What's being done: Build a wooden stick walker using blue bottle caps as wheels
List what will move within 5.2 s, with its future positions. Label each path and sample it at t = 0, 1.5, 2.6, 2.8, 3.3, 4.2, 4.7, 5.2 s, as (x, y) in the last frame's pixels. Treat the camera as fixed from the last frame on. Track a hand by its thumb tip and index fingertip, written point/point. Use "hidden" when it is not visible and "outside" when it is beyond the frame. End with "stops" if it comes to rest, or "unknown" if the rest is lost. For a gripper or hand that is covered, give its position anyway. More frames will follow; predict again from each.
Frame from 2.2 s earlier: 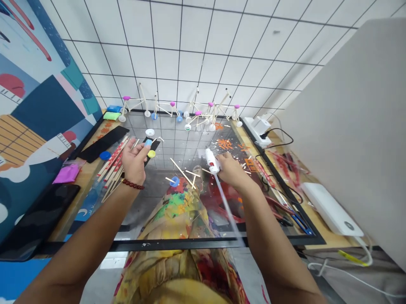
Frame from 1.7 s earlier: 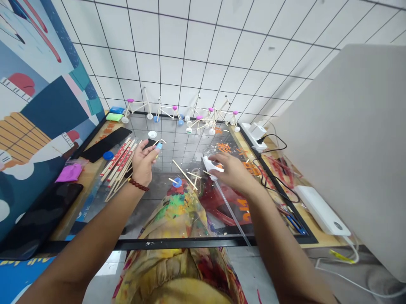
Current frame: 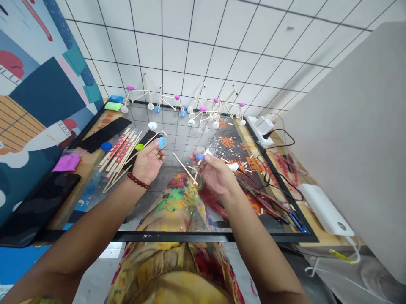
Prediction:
light blue bottle cap: (162, 143) (182, 158) (183, 159) (182, 160) (182, 162) (185, 160) (186, 161) (182, 163)
darker blue bottle cap on a short wooden stick: (200, 157) (190, 161) stops
left hand: (160, 142)/(160, 143) (179, 157)/(183, 155) (185, 163)/(183, 155) (186, 167)/(184, 155) (186, 170)/(185, 156) (186, 168)/(184, 156) (188, 166)/(181, 157) (188, 170)/(182, 152)
right hand: (204, 156)/(196, 155) (188, 166)/(190, 159) (188, 168)/(192, 160) (189, 168)/(193, 159) (188, 171)/(189, 162) (185, 171)/(189, 163) (190, 171)/(189, 161) (189, 173)/(188, 158)

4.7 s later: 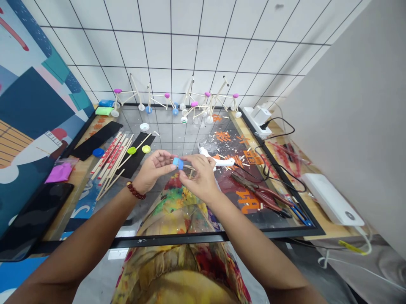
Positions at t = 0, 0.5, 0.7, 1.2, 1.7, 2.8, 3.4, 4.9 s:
light blue bottle cap: (176, 161) (171, 163) (170, 161) (171, 164) (171, 162) (163, 159) (161, 154) (170, 163)
darker blue bottle cap on a short wooden stick: (180, 164) (177, 163) (175, 161) (177, 164) (178, 164) (169, 159) (166, 153) (177, 165)
left hand: (177, 167)/(171, 157) (178, 171)/(171, 153) (178, 170)/(170, 149) (179, 172)/(174, 150) (178, 172)/(170, 145) (171, 163)/(164, 144) (167, 156)/(160, 143) (176, 171)/(171, 150)
right hand: (182, 171)/(179, 161) (180, 174)/(178, 158) (182, 171)/(180, 159) (184, 168)/(183, 165) (184, 168)/(182, 167) (189, 162)/(192, 160) (184, 163)/(185, 163) (185, 168)/(182, 167)

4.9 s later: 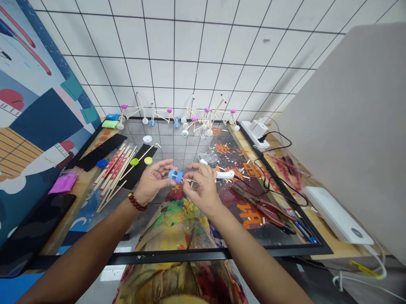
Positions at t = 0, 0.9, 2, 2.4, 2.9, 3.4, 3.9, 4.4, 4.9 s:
darker blue bottle cap on a short wooden stick: (179, 177) (180, 178) (178, 174) (175, 168) (180, 175) (183, 179) (182, 177) (180, 174) (182, 177)
left hand: (177, 184)/(173, 162) (180, 189)/(176, 174) (176, 179)/(178, 170) (175, 173)/(170, 167) (176, 183)/(180, 167) (179, 184)/(180, 171) (180, 183)/(180, 170) (176, 181)/(178, 166) (179, 185)/(180, 170)
right hand: (186, 180)/(183, 180) (186, 181)/(183, 180) (192, 179)/(183, 166) (189, 175)/(187, 177) (188, 183)/(184, 166) (186, 185)/(184, 174) (186, 185)/(184, 171) (189, 179)/(186, 172) (191, 179)/(188, 177)

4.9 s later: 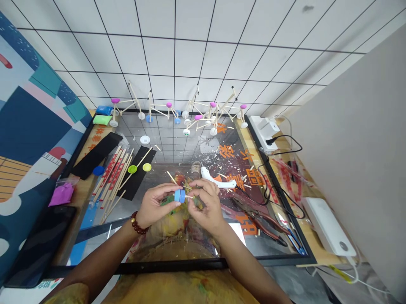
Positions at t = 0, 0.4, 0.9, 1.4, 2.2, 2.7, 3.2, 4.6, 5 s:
right hand: (191, 198)/(189, 197) (190, 198)/(187, 198) (192, 200)/(189, 184) (182, 204)/(186, 182) (184, 204)/(182, 194) (190, 198)/(185, 194) (189, 198)/(186, 198) (186, 204)/(182, 195) (186, 204)/(179, 196)

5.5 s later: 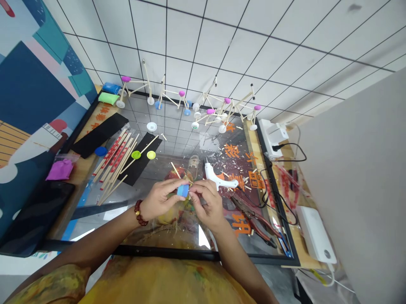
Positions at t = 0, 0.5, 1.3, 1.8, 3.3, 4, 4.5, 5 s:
light blue bottle cap: (180, 190) (184, 187) (179, 190) (178, 186) (182, 200) (182, 193) (177, 188) (181, 193)
left hand: (184, 196)/(191, 183) (186, 199)/(185, 168) (185, 197)/(186, 186) (179, 179)/(184, 179) (186, 188)/(188, 197) (189, 198)/(186, 190) (183, 194)/(182, 186) (184, 198)/(189, 195)
right hand: (193, 193)/(189, 192) (196, 190)/(192, 189) (194, 192)/(190, 191) (204, 188)/(201, 197) (196, 194)/(190, 196) (196, 194)/(193, 197) (196, 193)/(193, 189) (199, 188)/(196, 197)

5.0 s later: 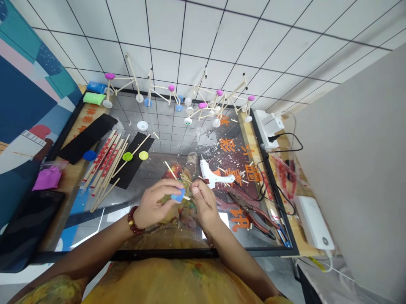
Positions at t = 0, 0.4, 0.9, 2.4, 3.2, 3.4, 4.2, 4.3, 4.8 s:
darker blue bottle cap on a short wooden stick: (181, 195) (182, 189) (179, 191) (182, 194) (177, 188) (178, 192) (178, 193) (178, 190) (178, 188)
left hand: (179, 199)/(183, 196) (182, 196)/(183, 182) (181, 199)/(178, 189) (176, 198)/(184, 200) (183, 198)/(176, 184) (185, 202)/(176, 189) (182, 198)/(179, 188) (182, 197)/(182, 186) (181, 195)/(178, 183)
right hand: (194, 188)/(192, 197) (190, 195)/(184, 189) (190, 193)/(188, 201) (185, 194)/(184, 200) (189, 189)/(191, 188) (186, 193)/(184, 190) (189, 192)/(183, 190) (191, 192)/(183, 192) (188, 193)/(186, 187)

